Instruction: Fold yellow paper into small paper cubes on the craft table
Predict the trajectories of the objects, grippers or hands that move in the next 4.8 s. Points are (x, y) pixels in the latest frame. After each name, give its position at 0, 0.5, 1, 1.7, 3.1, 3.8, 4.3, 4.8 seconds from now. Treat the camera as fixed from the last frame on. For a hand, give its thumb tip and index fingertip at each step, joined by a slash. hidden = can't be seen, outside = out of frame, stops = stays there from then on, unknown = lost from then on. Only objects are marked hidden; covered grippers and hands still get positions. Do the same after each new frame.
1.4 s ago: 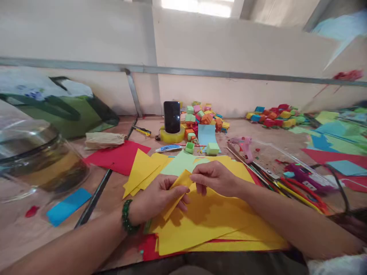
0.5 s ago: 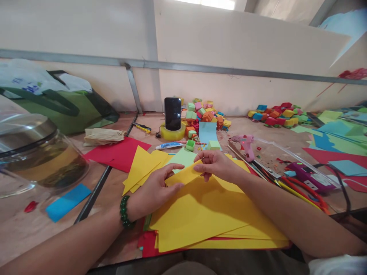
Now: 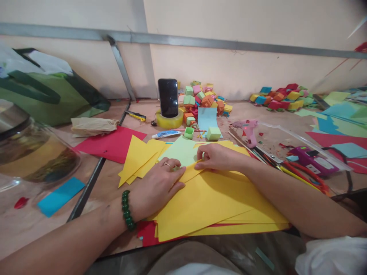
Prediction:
folded yellow paper: (188, 173) (188, 173) (188, 174) (189, 173) (187, 174) (187, 174) (181, 180) (187, 175)
left hand: (182, 181)/(184, 174) (176, 184)/(179, 185) (174, 185)/(177, 188) (174, 185)/(179, 190) (163, 191)/(178, 185) (163, 192)/(175, 191) unknown
right hand: (195, 167)/(201, 162) (195, 162)/(198, 164) (185, 167)/(195, 166) (198, 160)/(204, 158) (192, 162)/(197, 162) (204, 168)/(207, 163) (181, 172)/(184, 172) (190, 162)/(197, 161)

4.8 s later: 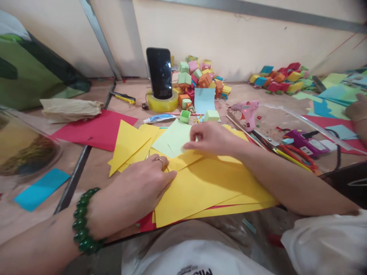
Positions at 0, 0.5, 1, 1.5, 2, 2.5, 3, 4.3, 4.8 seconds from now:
left hand: (168, 178)/(168, 186) (167, 179)/(170, 185) (169, 181)/(171, 184) (166, 187)/(170, 184) (165, 188)/(171, 185) (165, 183)/(172, 182) (167, 181)/(171, 179) (171, 160)/(173, 161) (172, 168)/(182, 168)
right hand: (186, 147)/(193, 146) (192, 152)/(196, 145) (207, 154)/(212, 147) (193, 149)/(197, 147) (204, 156)/(207, 149) (203, 151)/(206, 148) (194, 148)/(195, 142) (192, 158)/(192, 149) (192, 158)/(183, 131)

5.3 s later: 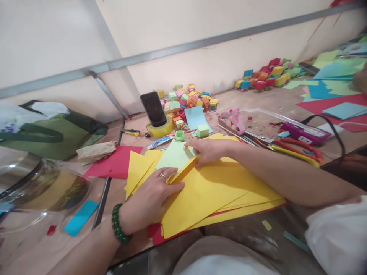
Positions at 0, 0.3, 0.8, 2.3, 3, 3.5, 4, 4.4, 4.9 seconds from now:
folded yellow paper: (182, 170) (182, 173) (174, 170) (187, 175) (186, 175) (186, 164) (182, 167) (184, 167) (178, 170)
left hand: (173, 190)/(185, 187) (169, 200)/(179, 196) (175, 174)/(177, 174) (176, 184)/(178, 188) (176, 184)/(179, 189) (174, 172)/(177, 161) (175, 180)/(174, 186) (170, 186)/(168, 196) (171, 176)/(167, 167)
right hand: (197, 167)/(185, 147) (198, 167)/(187, 152) (178, 161)/(173, 152) (196, 167)/(186, 166) (192, 167)/(189, 164) (191, 150)/(185, 147) unknown

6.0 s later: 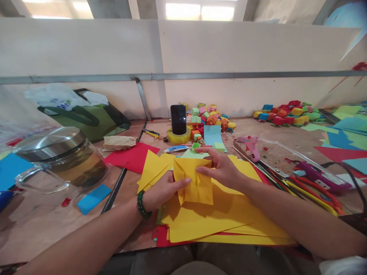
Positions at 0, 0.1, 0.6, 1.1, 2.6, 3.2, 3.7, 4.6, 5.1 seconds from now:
folded yellow paper: (193, 181) (192, 180) (187, 170) (188, 175) (189, 160) (188, 159) (188, 162) stops
left hand: (194, 179)/(197, 177) (193, 176)/(196, 177) (185, 167)/(189, 165) (184, 168)/(191, 166) (186, 167)/(179, 165) (185, 163)/(185, 161) (186, 165)/(186, 164) (185, 166)/(185, 166) (186, 168)/(185, 167)
right hand: (196, 166)/(194, 151) (199, 162)/(195, 149) (204, 169)/(191, 170) (199, 177)/(193, 178) (193, 164)/(194, 165) (194, 162)/(194, 147) (193, 163)/(191, 159) (195, 162)/(194, 162) (194, 165)/(190, 162)

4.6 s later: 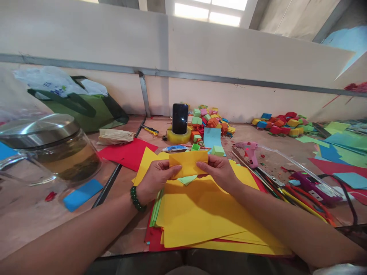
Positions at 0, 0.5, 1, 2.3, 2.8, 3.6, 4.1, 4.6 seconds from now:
right hand: (197, 163)/(195, 163) (195, 166)/(190, 163) (196, 166)/(192, 165) (196, 169)/(191, 165) (197, 172)/(194, 168) (196, 168)/(194, 162) stops

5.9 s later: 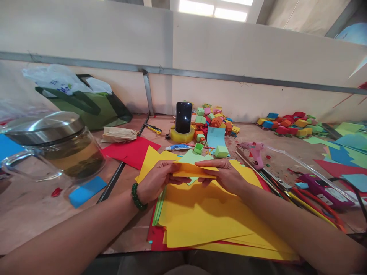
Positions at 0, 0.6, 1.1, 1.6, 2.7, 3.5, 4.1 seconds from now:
folded yellow paper: (194, 171) (193, 170) (194, 182) (198, 174) (198, 181) (199, 188) (202, 176)
left hand: (186, 165)/(189, 168) (190, 171)/(186, 175) (193, 184)/(185, 193) (198, 181)/(199, 180) (195, 181)/(196, 190) (197, 185)/(189, 197) (198, 182)/(197, 185)
right hand: (202, 173)/(195, 165) (211, 177)/(198, 173) (196, 192)/(189, 174) (197, 188)/(197, 183) (205, 192)/(199, 189) (205, 199)/(201, 195) (199, 179)/(200, 185)

